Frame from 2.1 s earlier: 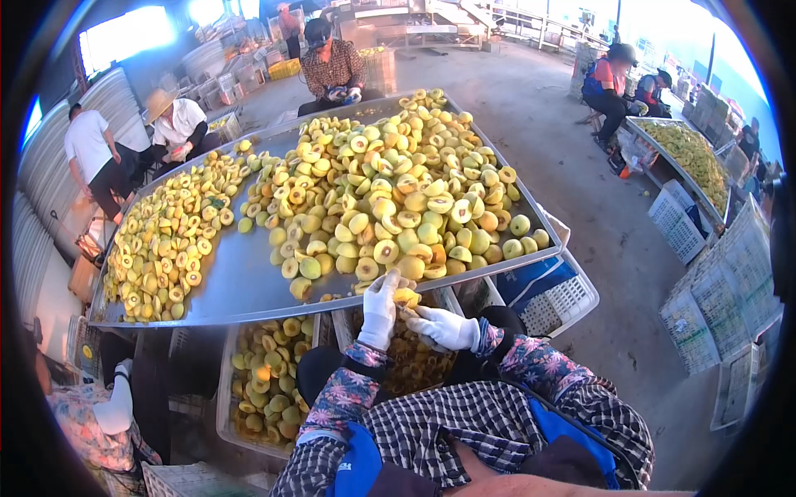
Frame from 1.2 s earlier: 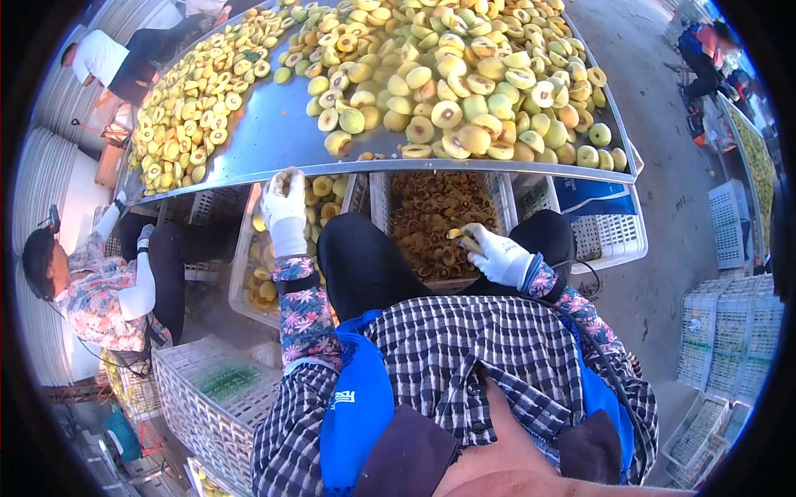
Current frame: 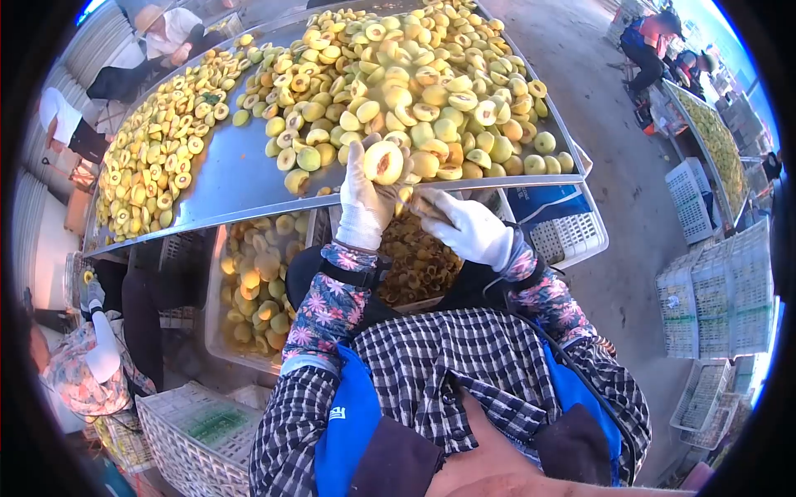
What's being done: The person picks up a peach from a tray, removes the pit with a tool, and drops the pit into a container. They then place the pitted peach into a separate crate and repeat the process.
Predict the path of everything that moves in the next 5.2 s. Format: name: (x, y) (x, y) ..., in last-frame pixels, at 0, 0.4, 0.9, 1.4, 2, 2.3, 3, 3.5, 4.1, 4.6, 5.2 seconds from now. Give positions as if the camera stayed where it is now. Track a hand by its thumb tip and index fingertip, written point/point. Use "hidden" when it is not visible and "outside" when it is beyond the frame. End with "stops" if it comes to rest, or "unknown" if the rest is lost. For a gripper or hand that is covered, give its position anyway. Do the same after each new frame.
small metal pitting tool: (420, 205) (425, 187) (416, 202) (416, 214) (416, 242) (426, 256) (430, 226) (419, 190) (418, 200) (440, 266) (437, 258)
yellow peach half: (383, 163) (390, 173) (404, 183) (411, 195) (356, 206) hidden hidden hidden hidden hidden hidden
yellow peach half: (375, 161) (375, 161) (375, 161) (375, 161) (375, 161) (375, 161) (372, 165) (404, 173) (415, 181) hidden hidden
left hand: (350, 144)/(379, 140) (364, 153)/(385, 144) (380, 157)/(403, 163) (401, 161)/(419, 180) (330, 178)/(352, 184) (302, 189)/(290, 185) (365, 170)/(370, 160) (371, 150)/(400, 151) (393, 154)/(411, 165) (295, 189)/(282, 182) (421, 160)/(407, 143)
right hand: (428, 225)/(424, 197) (427, 215)/(430, 191) (418, 220)/(424, 194) (418, 226)/(412, 229) (430, 249)/(424, 272) (435, 275)/(422, 251) (435, 250)/(432, 232) (419, 211)/(428, 189) (428, 206)/(419, 226) (444, 278)/(440, 260) (444, 276)/(439, 248)

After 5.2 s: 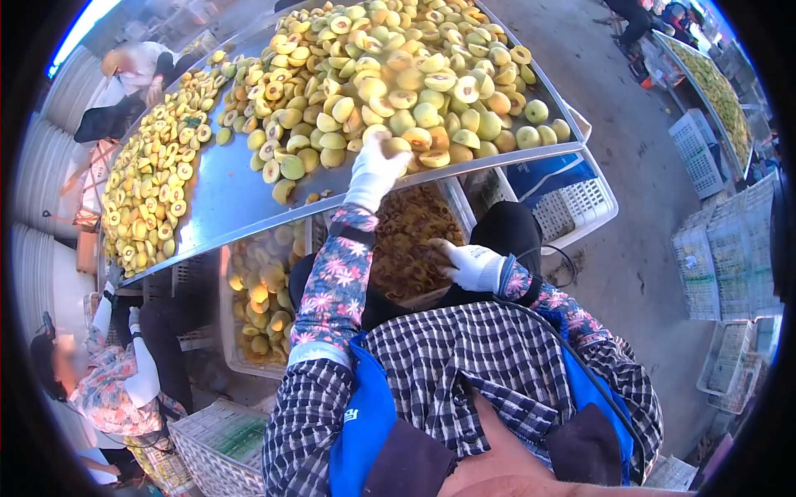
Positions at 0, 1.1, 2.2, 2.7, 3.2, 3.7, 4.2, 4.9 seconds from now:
small metal pitting tool: (434, 252) (391, 199) (388, 220) (412, 246) (407, 268) hidden hidden hidden
orange-yellow peach half: (397, 148) (373, 184) (377, 200) (242, 265) hidden hidden hidden hidden
left hand: (403, 152)/(387, 135) (335, 162)/(368, 160) (354, 173)/(375, 174) (233, 251)/(236, 248) (273, 262)/(253, 258) (244, 229)/(241, 232) (244, 228)/(240, 224) (252, 229)/(250, 226)
right hand: (444, 270)/(435, 241) (397, 220)/(401, 194) (394, 230)/(388, 245) (420, 260)/(420, 248) (410, 282)/(414, 270) (437, 281)/(444, 272) (428, 281)/(439, 269) (422, 282)/(433, 269)

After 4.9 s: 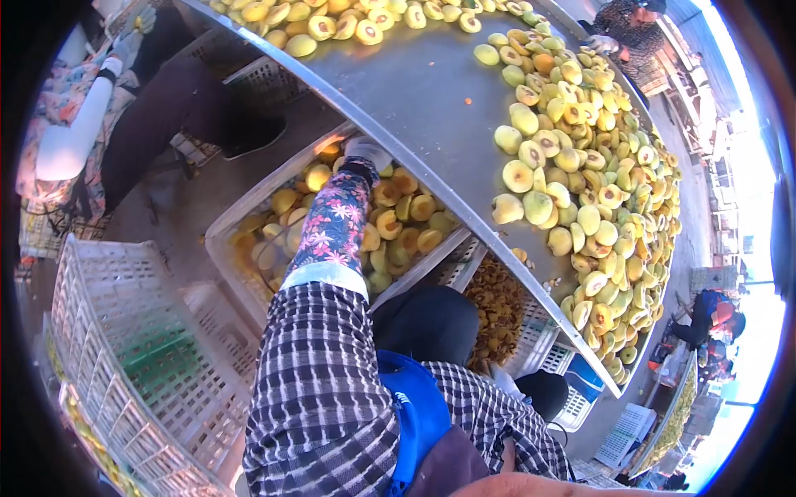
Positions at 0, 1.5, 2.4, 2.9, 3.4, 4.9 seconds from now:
small metal pitting tool: hidden (540, 393) (595, 353) (588, 354) (576, 360) (562, 374)
blemished yellow peach half: (506, 209) (517, 191) (601, 338) (607, 351) (598, 356) (564, 333)
left hand: (388, 143)/(383, 135) (515, 213)/(514, 182) (612, 314)/(606, 308) (612, 326)/(614, 322) (611, 326)/(602, 339) (574, 295)/(577, 317)
right hand: (480, 374)/(487, 366) (535, 406)/(540, 395) (582, 367)/(596, 356) (579, 369)/(586, 354) (571, 377)/(562, 361) (560, 388)/(547, 385)

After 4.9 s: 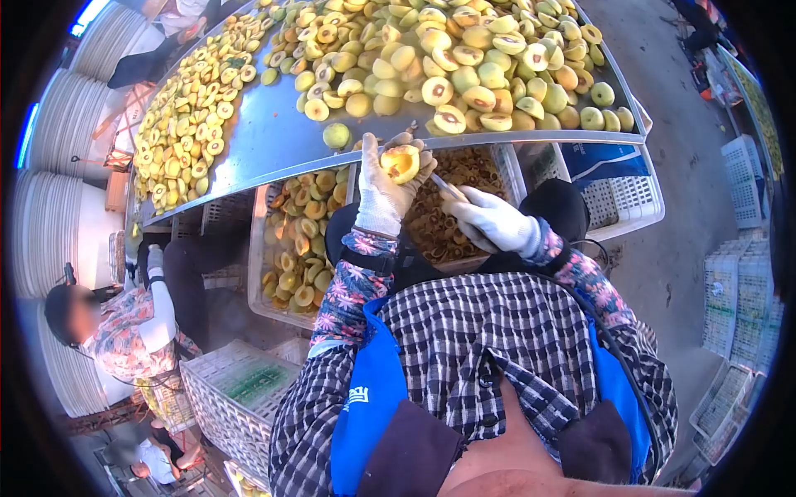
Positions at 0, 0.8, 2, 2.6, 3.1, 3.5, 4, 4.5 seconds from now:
small metal pitting tool: (448, 190) (482, 215) (450, 150) (455, 180) (455, 160) (449, 159) (453, 179) (452, 185)
blemished yellow peach half: (399, 163) (307, 177) hidden hidden hidden hidden hidden hidden
greenish peach half: (336, 135) (336, 135) (412, 133) (422, 142) (432, 147) (441, 139) (442, 161) (445, 159)
left hand: (365, 136)/(404, 140) (290, 164)/(301, 159) (376, 108)/(405, 105) (389, 117)/(413, 114) (401, 122)/(424, 123) (405, 128)/(426, 118) (425, 123)/(446, 137) (425, 126)/(446, 135)
right hand: (454, 204)/(453, 212) (488, 230)/(499, 219) (453, 174)/(459, 150) (467, 191)/(467, 196) (454, 178)/(465, 160) (448, 181)/(456, 165) (452, 199)/(460, 180) (468, 190)/(456, 215)

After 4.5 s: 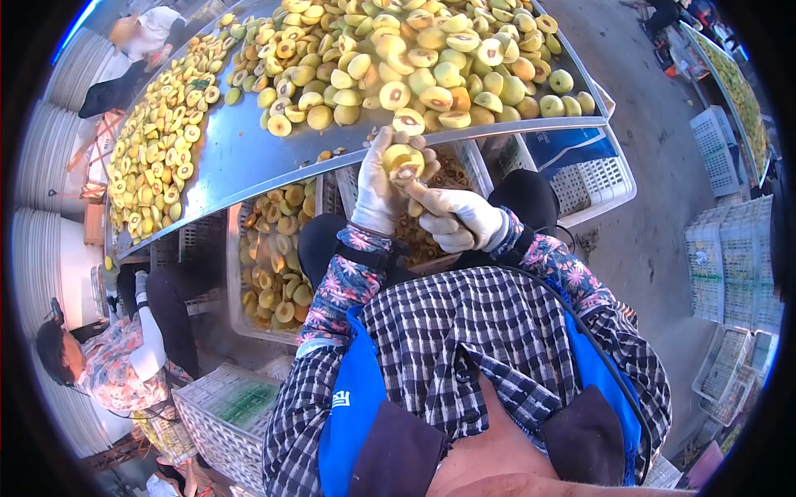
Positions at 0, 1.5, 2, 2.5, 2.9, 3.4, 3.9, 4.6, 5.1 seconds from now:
small metal pitting tool: (412, 186) (420, 150) (416, 161) (416, 170) (417, 178) (432, 210) (445, 224) (398, 153) (394, 160)
yellow peach half: (408, 122) (399, 137) (399, 140) (406, 148) (413, 156) (327, 178) hidden hidden hidden
yellow peach half: hidden hidden hidden hidden hidden (400, 131) (394, 127) (363, 144) (372, 148)
left hand: (382, 131)/(403, 138) (365, 112)/(393, 110) (371, 120)/(398, 122) (380, 119)/(403, 130) (390, 122)/(409, 136) (318, 155)/(328, 159) (410, 127)/(383, 134) (324, 123)/(357, 119) (334, 131)/(371, 128)
right hand: (428, 190)/(419, 215) (422, 169)/(433, 142) (416, 177)/(424, 162) (419, 185)/(421, 187) (425, 180)/(421, 202) (446, 225)/(445, 236) (446, 238)/(448, 222) (404, 176)/(408, 152) (400, 180)/(405, 156)

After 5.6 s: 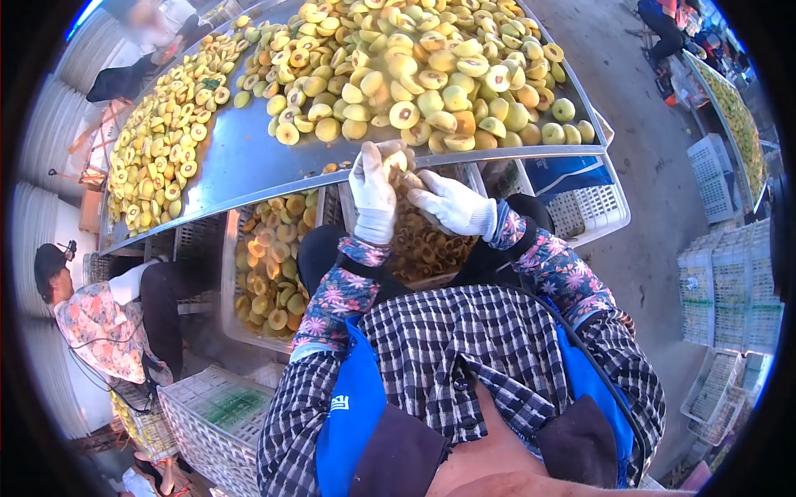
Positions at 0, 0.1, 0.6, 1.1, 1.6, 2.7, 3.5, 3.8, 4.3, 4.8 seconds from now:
small metal pitting tool: (410, 181) (412, 190) (409, 195) (416, 204) (442, 238) (412, 162) (419, 178) (418, 183) (415, 192) (409, 192)
yellow peach half: (403, 114) (403, 114) (403, 114) (403, 114) (403, 114) (391, 148) (406, 155) (406, 163) (407, 172) (405, 174)
left hand: (362, 146)/(391, 147) (366, 139)/(404, 158) (359, 137)/(402, 158) (346, 145)/(380, 154) (328, 163)/(317, 142) (352, 132)/(384, 122) (384, 139)/(398, 134) (380, 141)/(401, 143) (378, 137)/(401, 153) (369, 141)/(394, 153)
right hand: (411, 196)/(414, 188) (414, 205)/(415, 191) (419, 192)/(416, 222) (428, 210)/(421, 235) (449, 255)/(440, 229) (417, 186)/(424, 158) (422, 197)/(432, 181) (423, 201)/(428, 193) (418, 202)/(413, 209) (417, 202)/(409, 214)

